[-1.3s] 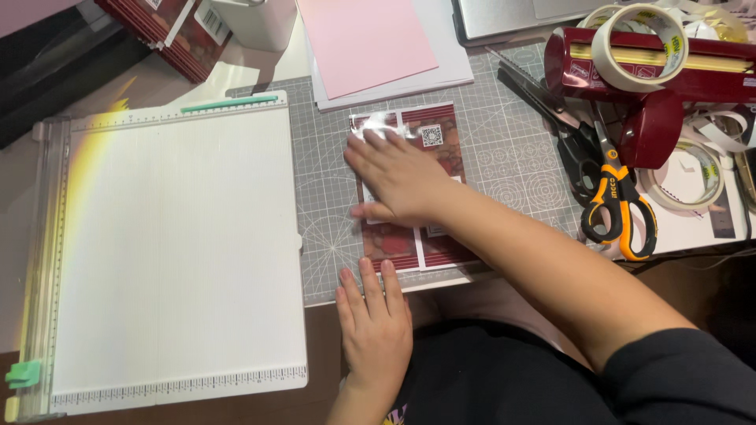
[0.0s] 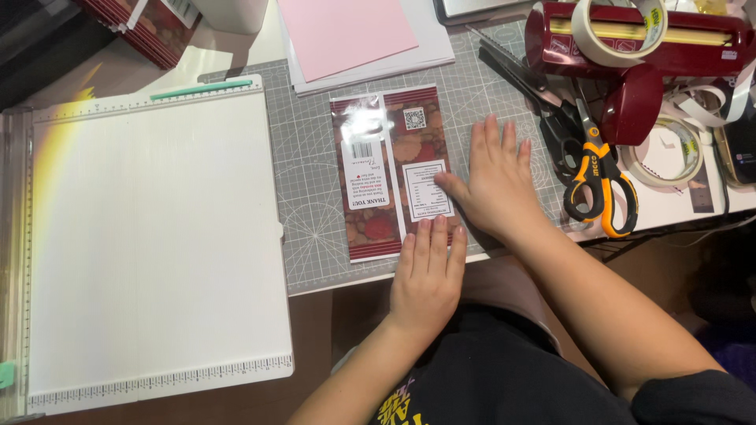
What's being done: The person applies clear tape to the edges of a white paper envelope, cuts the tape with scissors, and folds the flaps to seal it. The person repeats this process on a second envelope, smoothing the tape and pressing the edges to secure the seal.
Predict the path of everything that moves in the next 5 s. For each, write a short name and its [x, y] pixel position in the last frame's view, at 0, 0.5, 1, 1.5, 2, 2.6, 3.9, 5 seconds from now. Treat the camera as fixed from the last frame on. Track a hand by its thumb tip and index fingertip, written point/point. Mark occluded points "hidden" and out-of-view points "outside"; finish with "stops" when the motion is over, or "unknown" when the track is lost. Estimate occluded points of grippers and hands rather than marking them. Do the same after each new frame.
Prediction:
maroon printed paper pouch: [395, 174] [394, 174] [412, 207] [404, 183] [394, 182] [402, 176] [400, 177] [393, 162]
left hand: [456, 260]/[463, 229] [451, 259]/[463, 230] [472, 260]/[472, 261] [322, 148]/[306, 128] [443, 162]/[400, 130] [394, 176]/[378, 132] [396, 165]/[381, 130] [430, 244]/[394, 189]
right hand: [436, 178]/[479, 127] [439, 81]/[471, 53] [477, 59]/[461, 60] [451, 128]/[462, 88] [409, 188]/[405, 139] [397, 172]/[398, 132] [394, 157]/[394, 120] [422, 229]/[416, 185]

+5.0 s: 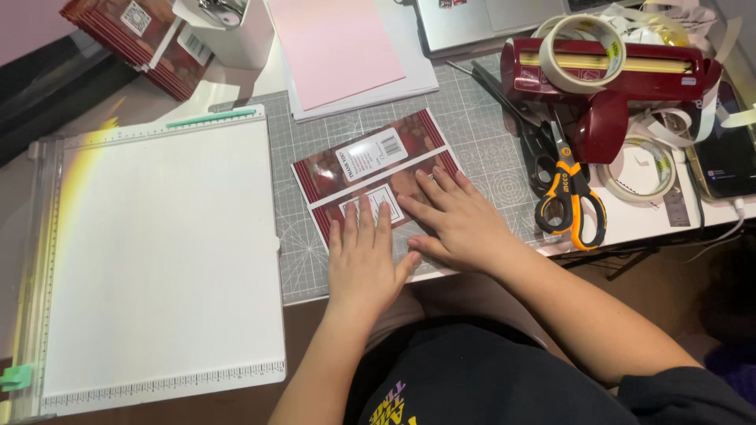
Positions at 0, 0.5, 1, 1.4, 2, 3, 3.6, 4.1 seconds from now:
left hand: [417, 256]/[383, 205] [376, 285]/[330, 245] [382, 189]/[348, 161] [384, 179]/[339, 147] [373, 181]/[340, 149] [422, 151]/[391, 125] [349, 169]/[311, 148] [349, 172]/[307, 146]
right hand: [408, 241]/[404, 201] [411, 245]/[401, 197] [406, 241]/[402, 200] [384, 224]/[386, 183] [347, 179]/[356, 137] [398, 153]/[418, 109] [391, 152]/[417, 106] [391, 152]/[420, 106]

